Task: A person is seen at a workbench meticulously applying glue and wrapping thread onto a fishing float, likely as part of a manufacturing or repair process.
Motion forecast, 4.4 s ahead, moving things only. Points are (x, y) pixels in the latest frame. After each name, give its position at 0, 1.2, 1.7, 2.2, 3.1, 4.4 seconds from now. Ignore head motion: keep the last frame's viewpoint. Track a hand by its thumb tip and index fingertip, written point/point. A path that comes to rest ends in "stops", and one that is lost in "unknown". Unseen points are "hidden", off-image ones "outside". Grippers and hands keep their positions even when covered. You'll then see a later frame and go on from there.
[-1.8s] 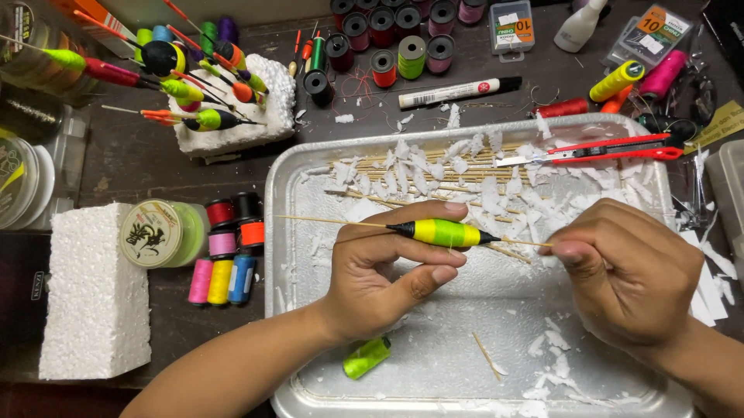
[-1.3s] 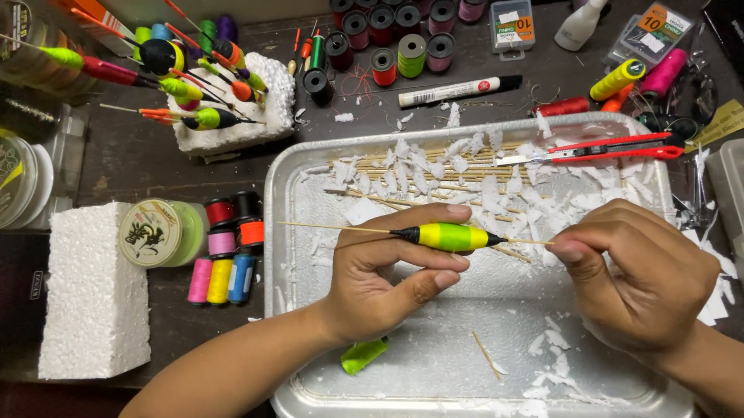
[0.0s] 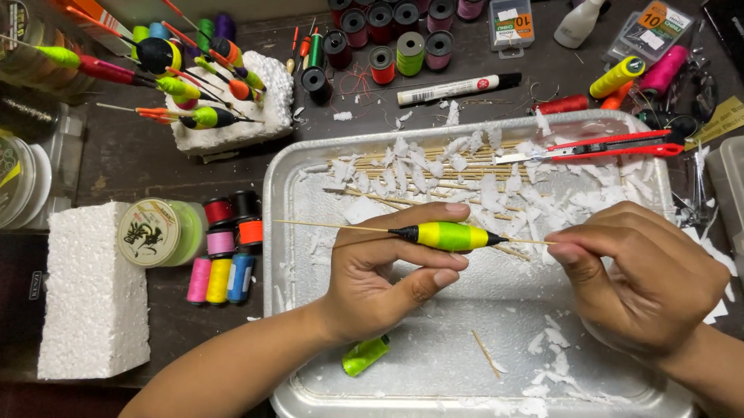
right hand: (561, 244)/(557, 240) (551, 242)/(552, 241) (562, 242)/(561, 256) (568, 247)/(551, 269) (568, 248)/(554, 270) (547, 244)/(534, 263)

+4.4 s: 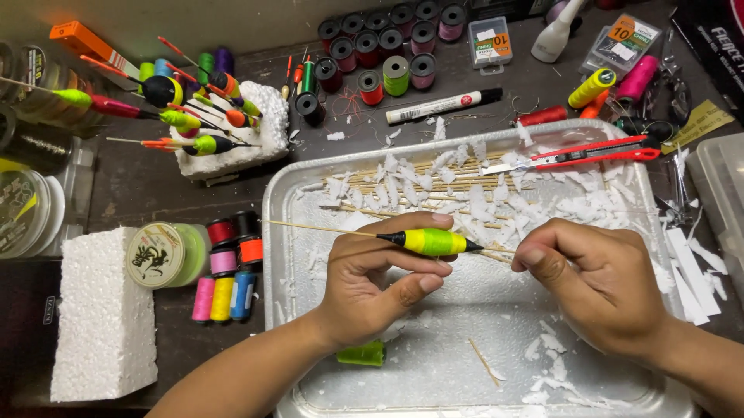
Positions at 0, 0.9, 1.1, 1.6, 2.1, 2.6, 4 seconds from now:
yellow and green fishing float: (434, 242) (425, 254) (424, 252) (431, 245) (419, 241) (417, 246) (424, 251)
small white glue bottle: (553, 37) (553, 37) (553, 37) (553, 37) (536, 46) (578, 2) (595, 77)
left hand: (438, 277)/(445, 272) (427, 295)/(439, 289) (424, 288)/(436, 281) (426, 283)/(439, 280) (413, 281)/(425, 275) (408, 283)/(425, 281) (414, 290)/(425, 287)
right hand: (529, 250)/(520, 269) (511, 254)/(507, 284) (554, 244)/(507, 254) outside (535, 39)/(564, 25) outside outside/(580, 82)

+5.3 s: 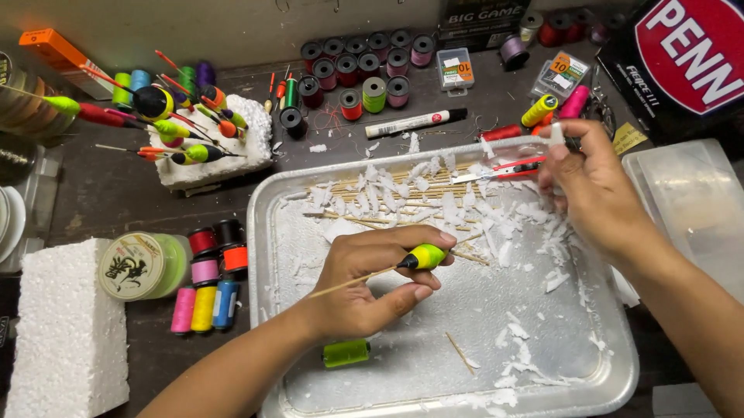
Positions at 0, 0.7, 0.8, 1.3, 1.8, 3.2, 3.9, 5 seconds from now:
yellow and green fishing float: (425, 257) (426, 248) (426, 247) (430, 247) (434, 248) (441, 259) stops
small white glue bottle: (558, 153) (552, 191) (554, 196) (531, 251) (523, 277) (529, 276) (533, 285) (530, 290)
left hand: (427, 287)/(434, 286) (434, 275)/(432, 276) (434, 274)/(432, 274) (438, 276)/(429, 278) (441, 274)/(430, 279) (445, 283)/(439, 286) stops
right hand: (554, 146)/(545, 134) (527, 189)/(520, 154) (529, 212)/(532, 160) (514, 268)/(503, 240) (519, 293)/(532, 268) (509, 284)/(513, 257) (510, 291)/(520, 265) (502, 292)/(519, 265)

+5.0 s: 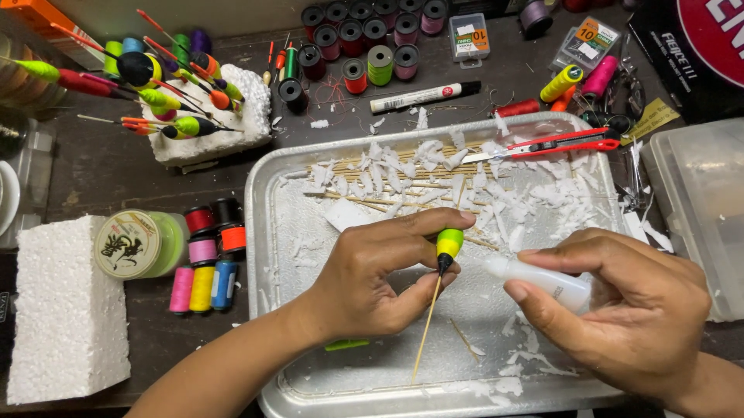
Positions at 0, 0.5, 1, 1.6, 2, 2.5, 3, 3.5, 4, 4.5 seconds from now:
yellow and green fishing float: (449, 243) (448, 242) (449, 242) (450, 242) (449, 241) (450, 242) (448, 235) (444, 228) stops
small white glue bottle: (546, 283) (546, 285) (544, 285) (545, 288) (549, 288) (549, 285) (558, 254) (558, 204) (550, 204) (544, 225)
right hand: (513, 283)/(533, 254) (510, 285)/(531, 252) (509, 286)/(527, 256) (509, 289)/(528, 259) (511, 291)/(530, 261) (514, 289)/(532, 256) (538, 264)/(546, 234) (570, 206)/(560, 186) (557, 201)/(547, 174) (523, 232)/(543, 199)

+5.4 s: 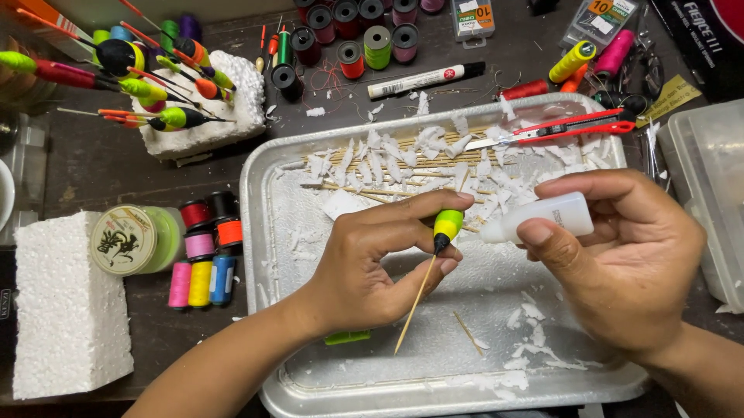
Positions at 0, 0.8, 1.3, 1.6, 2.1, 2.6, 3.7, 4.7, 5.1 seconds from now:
yellow and green fishing float: (448, 224) (448, 225) (449, 225) (449, 226) (449, 225) (445, 220) (434, 218) (421, 206) (424, 194)
small white glue bottle: (546, 218) (557, 222) (545, 227) (550, 223) (568, 211) (592, 201) (523, 22) stops
left hand: (456, 257)/(442, 263) (455, 256)/(441, 265) (457, 257)/(440, 266) (457, 257)/(445, 262) (456, 259)/(438, 265) (452, 256)/(439, 261) (440, 253)/(423, 262) (420, 246)/(431, 243) (424, 242)/(430, 237)
right hand: (523, 224)/(547, 190) (535, 223)/(559, 192) (525, 231)/(549, 200) (528, 225)/(555, 196) (579, 203)/(586, 183) (595, 222)/(573, 176) (508, 42)/(530, 5) (475, 217)/(472, 206) (489, 213)/(486, 209)

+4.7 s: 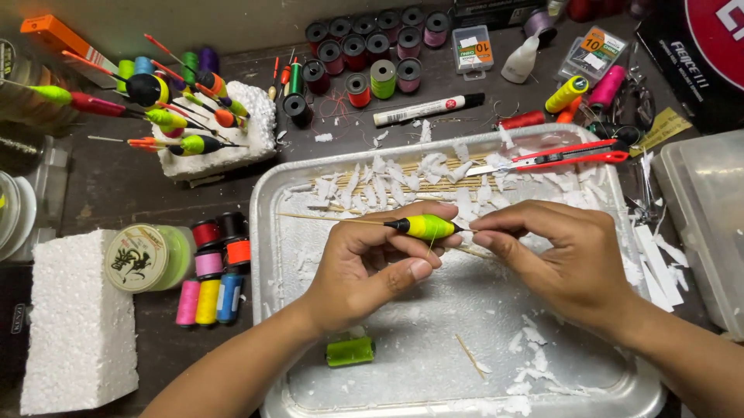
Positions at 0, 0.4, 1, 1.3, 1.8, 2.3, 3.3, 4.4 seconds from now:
yellow and green fishing float: (428, 228) (430, 216) (433, 215) (430, 217) (430, 217) (429, 218) (427, 219) (400, 215)
left hand: (427, 266)/(437, 264) (431, 263)/(437, 258) (428, 251)/(436, 246) (427, 247)/(436, 245) (425, 243)/(425, 239) (423, 237)/(416, 239) (419, 230)/(423, 201) (393, 223)/(399, 200)
right hand: (479, 238)/(476, 228) (493, 235)/(490, 231) (500, 238)/(493, 235) (500, 238)/(493, 238) (495, 238)/(488, 247) (494, 240)/(485, 248) (488, 237)/(483, 249) (644, 51)/(636, 49)

